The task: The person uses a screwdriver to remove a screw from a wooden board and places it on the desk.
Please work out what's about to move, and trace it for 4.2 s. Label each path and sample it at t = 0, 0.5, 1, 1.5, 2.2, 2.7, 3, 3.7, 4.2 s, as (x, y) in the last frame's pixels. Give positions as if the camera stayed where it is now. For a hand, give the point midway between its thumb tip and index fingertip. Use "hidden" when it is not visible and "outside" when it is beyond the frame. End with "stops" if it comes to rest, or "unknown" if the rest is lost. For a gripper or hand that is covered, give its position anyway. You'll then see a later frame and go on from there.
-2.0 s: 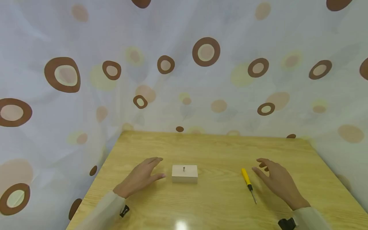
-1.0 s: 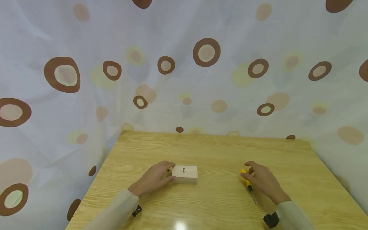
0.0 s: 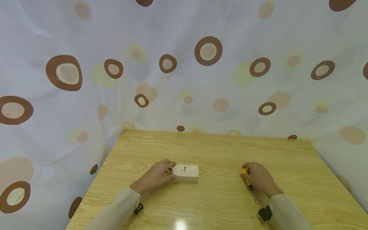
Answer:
yellow-handled screwdriver: (250, 183) (250, 183) (246, 177) (240, 171) (231, 163) (223, 159) (220, 157) (210, 155) (204, 153)
right hand: (243, 170) (243, 168) (240, 162) (235, 154) (228, 149) (221, 146) (219, 144) (211, 142) (205, 140)

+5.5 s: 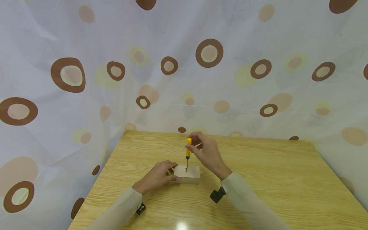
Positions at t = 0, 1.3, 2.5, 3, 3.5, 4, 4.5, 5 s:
right hand: (191, 141) (188, 147) (188, 148) (189, 146) stops

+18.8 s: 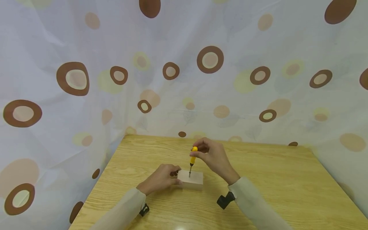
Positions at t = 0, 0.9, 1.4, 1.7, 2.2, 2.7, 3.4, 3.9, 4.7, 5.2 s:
yellow-handled screwdriver: (193, 160) (193, 159) (193, 159) (193, 159) (193, 159) (193, 157) (209, 157) (219, 162) (234, 171) (243, 179)
right hand: (195, 150) (195, 148) (196, 147) (196, 148) (197, 148) (198, 144) (211, 141) (220, 145) (234, 153) (242, 160)

